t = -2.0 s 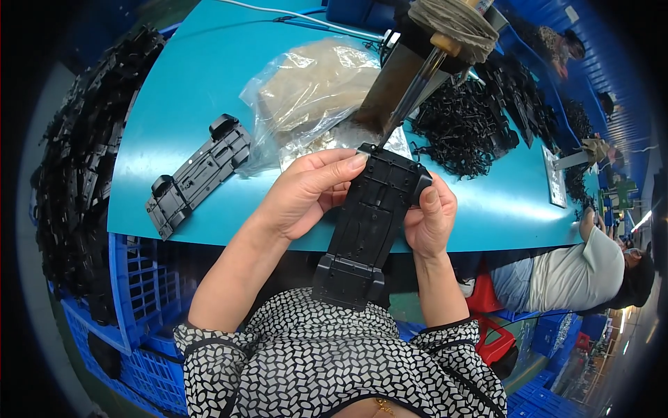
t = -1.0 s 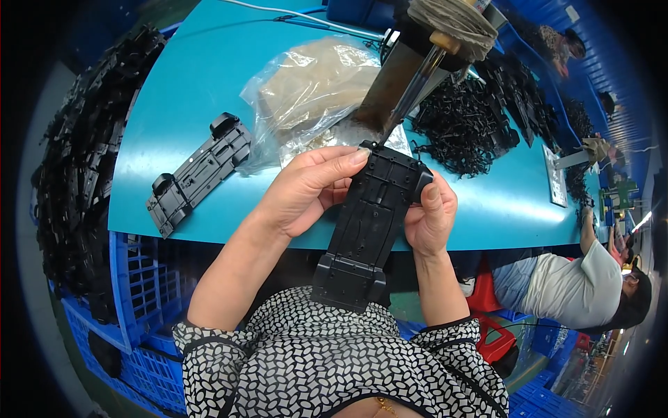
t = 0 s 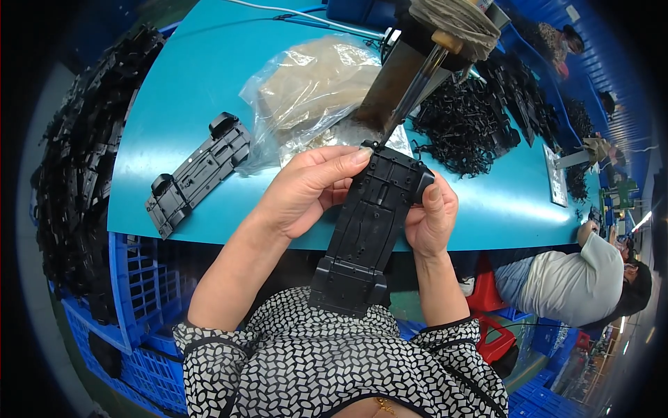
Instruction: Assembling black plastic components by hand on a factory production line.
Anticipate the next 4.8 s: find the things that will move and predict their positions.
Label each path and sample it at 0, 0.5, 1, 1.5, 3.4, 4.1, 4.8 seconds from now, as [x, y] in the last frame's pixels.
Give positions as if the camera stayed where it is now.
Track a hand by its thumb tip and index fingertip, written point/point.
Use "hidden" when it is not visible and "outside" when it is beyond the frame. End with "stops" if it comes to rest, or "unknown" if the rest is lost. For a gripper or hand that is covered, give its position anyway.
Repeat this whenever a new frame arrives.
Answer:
black plastic toy car chassis: [368, 226] [351, 224] [337, 217] [338, 216] [338, 214] [366, 209] [376, 204]
left hand: [362, 153]/[375, 159] [341, 152]/[354, 159] [318, 146]/[332, 152] [321, 147]/[335, 151] [314, 146]/[327, 149] [349, 134]/[358, 143] [372, 125]/[380, 138]
right hand: [432, 189]/[409, 168] [410, 179]/[388, 170] [395, 172]/[374, 171] [396, 176]/[374, 168] [393, 175]/[371, 168] [422, 158]/[403, 161] [443, 160]/[420, 153]

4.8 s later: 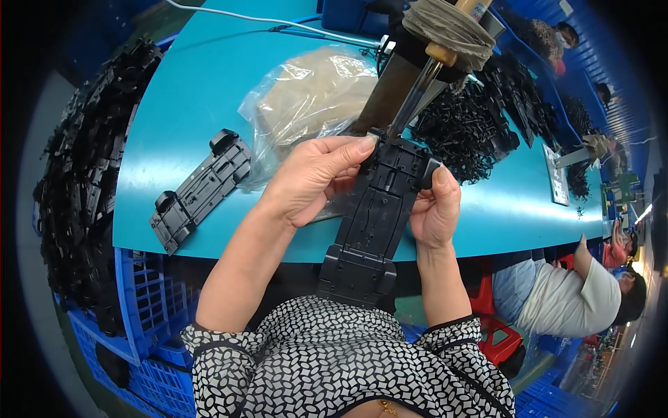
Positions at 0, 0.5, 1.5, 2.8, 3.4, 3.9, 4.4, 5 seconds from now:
black plastic toy car chassis: [376, 216] [376, 217] [370, 214] [342, 205] [342, 205] [342, 204] [342, 203] [384, 271]
left hand: [369, 140]/[377, 151] [369, 138]/[378, 149] [363, 140]/[372, 148] [322, 128]/[337, 134] [325, 127]/[340, 133] [324, 125]/[341, 133] [324, 124]/[342, 134] [309, 213]/[315, 199]
right hand: [441, 170]/[418, 163] [442, 171]/[421, 165] [433, 169]/[415, 165] [409, 159]/[384, 146] [411, 157]/[387, 146] [412, 160]/[388, 148] [411, 158]/[387, 147] [411, 243]/[406, 223]

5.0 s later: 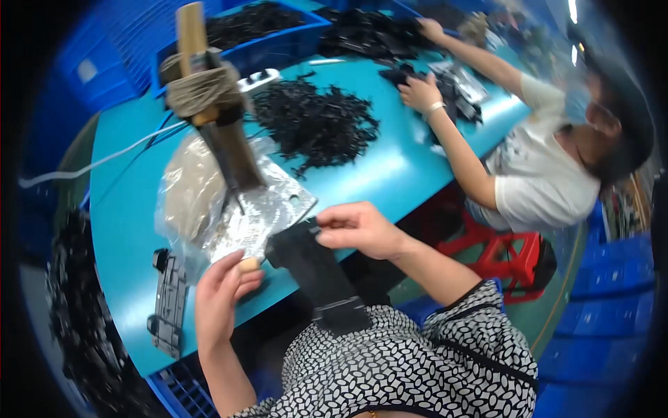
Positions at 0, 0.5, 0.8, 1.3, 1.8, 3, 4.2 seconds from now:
black plastic toy car chassis: [318, 276] [457, 311] hidden hidden hidden hidden hidden
black plastic toy car chassis: [170, 303] [170, 303] [170, 303] [161, 282] [184, 308] [244, 303] [288, 298]
small black plastic clip part: hidden hidden hidden hidden hidden [338, 112] [274, 259]
left hand: [237, 268]/[240, 253] [144, 266]/[136, 253] [186, 278]/[158, 257] [184, 279]/[151, 247] [156, 289]/[177, 258] [206, 283]/[240, 258] [262, 282]/[273, 253]
right hand: [323, 240]/[313, 226] [466, 305]/[470, 299] [444, 323]/[446, 319] [329, 173]/[318, 154] [331, 146]/[325, 135] [338, 118]/[337, 108] [291, 263]/[274, 248]

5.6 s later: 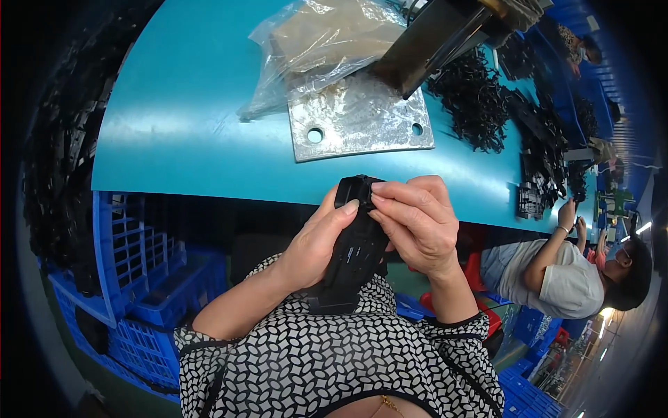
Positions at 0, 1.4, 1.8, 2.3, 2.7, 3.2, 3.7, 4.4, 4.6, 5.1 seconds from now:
black plastic toy car chassis: [353, 247] [351, 260] [347, 264] [340, 255] [385, 222] [384, 227] [381, 199] [387, 186] stops
small black plastic clip part: [368, 199] [377, 221] [377, 228] [382, 211] hidden hidden hidden hidden hidden hidden
left hand: [350, 202]/[371, 186] [364, 210]/[370, 206] [362, 225]/[365, 211] [375, 209]/[368, 201] [404, 250]/[389, 180] [367, 155]/[378, 156] [371, 130]/[378, 134] [375, 111]/[386, 114] stops
right hand: [378, 213]/[381, 198] [392, 231]/[391, 216] [386, 238]/[387, 227] [387, 228]/[393, 206] [377, 213]/[402, 170] [438, 179]/[404, 168] [427, 155]/[408, 142] [442, 154]/[421, 128] [443, 151]/[421, 126] [446, 154]/[425, 125]

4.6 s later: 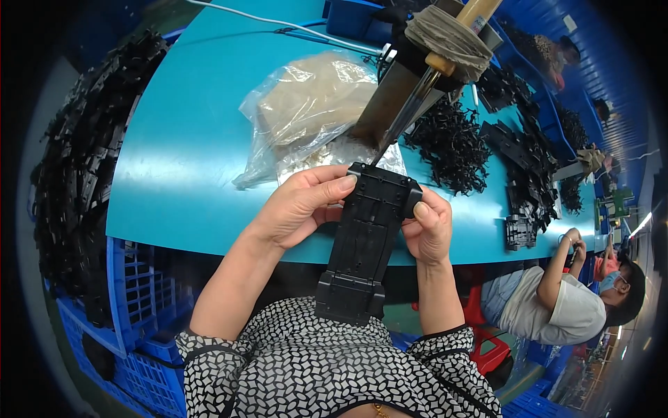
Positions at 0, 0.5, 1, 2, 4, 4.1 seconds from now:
black plastic toy car chassis: [365, 241] [366, 239] [366, 239] [364, 238] [328, 227] [328, 227]
left hand: [348, 178]/[361, 176] [351, 179]/[363, 174] [349, 178]/[361, 170] [352, 174]/[363, 172] [309, 166]/[323, 158] [308, 166]/[323, 158]
right hand: [415, 206]/[396, 183] [418, 208]/[399, 182] [417, 207]/[400, 182] [415, 206]/[399, 181] [385, 198]/[365, 174] [385, 198]/[365, 174]

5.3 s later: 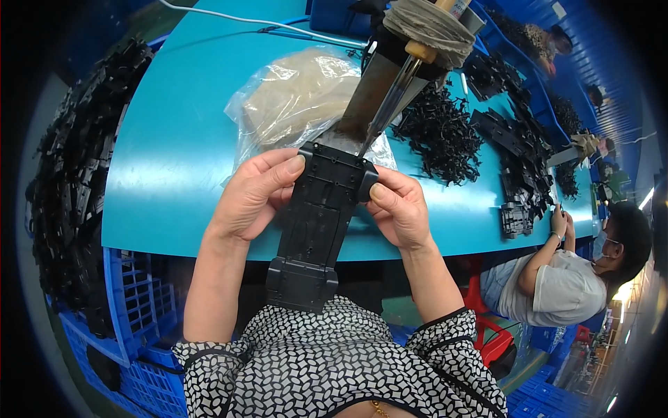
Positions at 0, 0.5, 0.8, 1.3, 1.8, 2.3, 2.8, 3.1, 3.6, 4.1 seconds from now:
black plastic toy car chassis: [318, 224] [319, 223] [323, 223] [349, 217] [359, 216] [358, 215] [358, 215] [357, 215] [356, 214] [317, 209]
left hand: [295, 160]/[308, 155] [296, 160]/[309, 152] [296, 163]/[310, 156] [336, 147]/[348, 150] [353, 142]/[362, 145] [352, 138]/[363, 143] [352, 137]/[362, 142] [351, 135]/[363, 142] [350, 136]/[361, 143] [312, 130]/[325, 139]
right hand: [377, 191]/[355, 168] [377, 191]/[356, 168] [376, 190]/[358, 166] [404, 172]/[382, 154] [422, 173]/[396, 153] [423, 173]/[398, 151] [423, 173]/[397, 152] [422, 171]/[395, 151] [419, 172]/[394, 153] [384, 170]/[364, 155]

